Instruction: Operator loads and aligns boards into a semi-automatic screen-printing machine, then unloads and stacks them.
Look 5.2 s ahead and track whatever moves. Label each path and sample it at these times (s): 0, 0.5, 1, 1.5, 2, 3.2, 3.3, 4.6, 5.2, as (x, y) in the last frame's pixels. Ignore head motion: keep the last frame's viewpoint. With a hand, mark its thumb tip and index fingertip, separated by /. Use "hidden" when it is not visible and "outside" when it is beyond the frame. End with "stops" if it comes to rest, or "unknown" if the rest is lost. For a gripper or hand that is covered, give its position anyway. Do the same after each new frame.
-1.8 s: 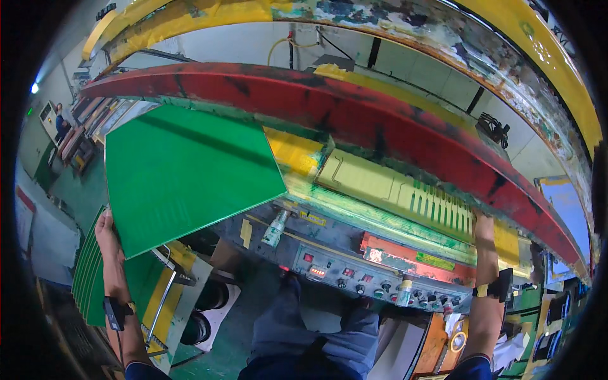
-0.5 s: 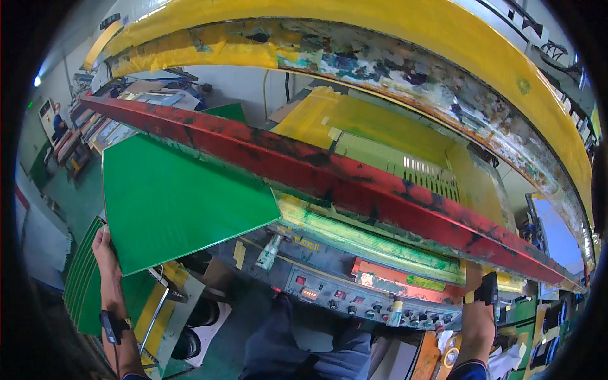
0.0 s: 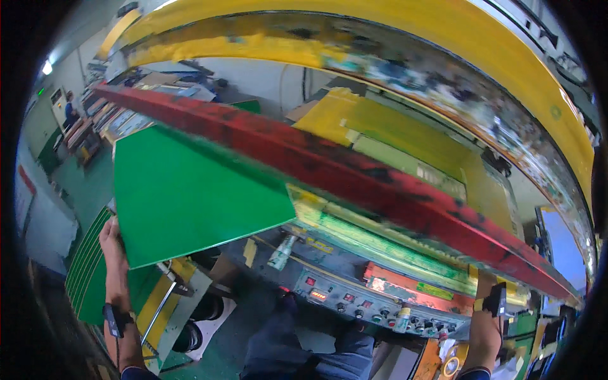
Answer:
green-coated circuit board: (192, 195) (190, 184) (113, 269) (82, 269) (92, 270) (122, 284) stops
left hand: (116, 217)/(121, 217) (122, 242)/(128, 238) (101, 332)/(100, 320) (87, 335)/(70, 324) (98, 334)/(81, 321) (110, 330)/(107, 322) (120, 326)/(118, 320) (257, 163)/(268, 174) (260, 163)/(270, 169)
right hand: (463, 226)/(469, 217) (310, 155)/(295, 159) (179, 264)/(183, 221) (143, 254)/(125, 224) (135, 242)/(122, 224) (175, 257)/(168, 237) (182, 266)/(174, 248) (496, 276)/(498, 270) (495, 275)/(499, 267)

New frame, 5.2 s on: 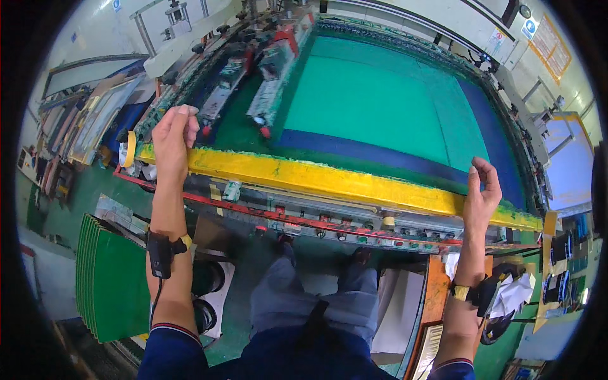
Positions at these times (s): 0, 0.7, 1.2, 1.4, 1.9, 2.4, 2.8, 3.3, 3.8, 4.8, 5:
slotted circuit board, pale and green: (207, 180) (207, 180) (207, 180) (207, 180) (207, 180) (207, 180) (207, 180) (207, 180) (345, 170) (291, 291) (279, 286)
left hand: (183, 107)/(195, 111) (163, 117)/(170, 114) (174, 109)/(186, 114) (174, 110)/(185, 114) (179, 109)/(189, 113) (191, 120)/(200, 124) (271, 245)/(285, 234) (273, 137)/(272, 139) (275, 125)/(276, 129) (191, 229)/(187, 209) (167, 218)/(169, 205)
right hand: (473, 169)/(475, 161) (460, 171)/(464, 165) (407, 231)/(408, 213) (404, 232)/(406, 212) (406, 234)/(404, 214) (405, 247)/(400, 235) (387, 267)/(382, 261) (412, 247)/(412, 238) (432, 157)/(428, 154) (386, 279)/(416, 251) (399, 273)/(427, 252)

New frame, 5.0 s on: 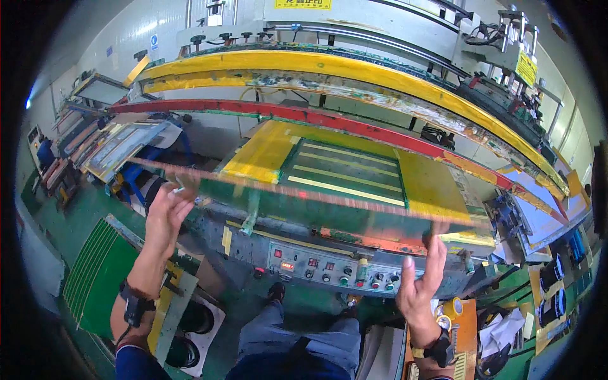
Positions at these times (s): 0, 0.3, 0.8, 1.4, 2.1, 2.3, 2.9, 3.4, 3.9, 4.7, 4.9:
slotted circuit board, pale and green: (304, 204) (321, 186) (344, 169) (344, 179) (343, 176) (338, 175) (341, 176) (339, 174) (336, 174) (341, 178) (341, 178)
left hand: (176, 193)/(181, 184) (216, 165)/(227, 157) (290, 163)/(293, 150) (290, 171)/(295, 154) (290, 171)/(295, 154) (287, 170)/(292, 154) (288, 171)/(291, 156) (281, 184)/(282, 169) (281, 186)/(281, 174) (276, 284)/(279, 263) (275, 283)/(278, 262)
right hand: (409, 259)/(432, 229) (452, 209)/(433, 194) (411, 192)/(415, 188) (400, 191)/(406, 193) (404, 191)/(407, 197) (402, 190)/(404, 196) (402, 193)/(405, 195) (404, 195)/(410, 194) (397, 194)/(406, 192) (345, 321)/(346, 313) (349, 325)/(351, 318)

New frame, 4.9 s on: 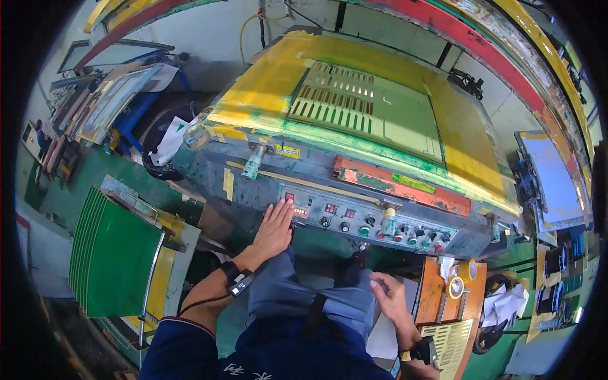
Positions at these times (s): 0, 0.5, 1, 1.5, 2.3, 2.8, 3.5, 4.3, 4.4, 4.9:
pale yellow slotted circuit board: (447, 347) (447, 347) (447, 347) (447, 347) (447, 347) (447, 347) (488, 344) (488, 339) (490, 336) (364, 257)
left hand: (289, 232)/(292, 208) (277, 241)/(277, 221) (106, 54)/(153, 27) (246, 68)/(257, 84) (238, 98)/(244, 100) (215, 87)/(223, 90) (359, 237)/(352, 237) (419, 330)/(421, 330) (414, 316)/(420, 314) (267, 245)/(275, 240)
right hand: (371, 284)/(373, 276) (374, 277)/(375, 268) (565, 177)/(568, 160) (472, 173)/(474, 166) (443, 209)/(446, 205) (414, 332)/(427, 322) (415, 343)/(421, 334) (398, 361)/(411, 351) (423, 361)/(438, 353) (432, 321)/(424, 309)

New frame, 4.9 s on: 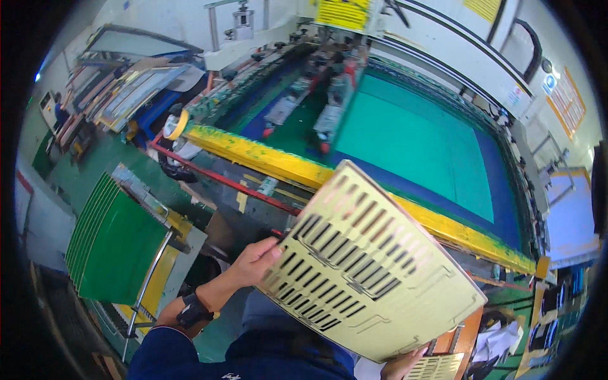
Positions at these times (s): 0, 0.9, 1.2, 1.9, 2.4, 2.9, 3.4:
pale yellow slotted circuit board: (366, 266) (344, 264) (349, 264) (346, 266) (306, 263) (394, 247) (519, 242)
left hand: (279, 256)/(287, 254) (231, 244)/(241, 236) (233, 243)/(243, 236) (233, 244)/(244, 239) (242, 254)/(251, 252) (275, 230)/(284, 229) (296, 125)/(299, 128)
right hand: (422, 346)/(416, 334) (390, 329)/(395, 317) (392, 329)/(393, 321) (386, 329)/(391, 319) (388, 324)/(389, 320) (431, 316)/(429, 310) (537, 304)/(534, 301)

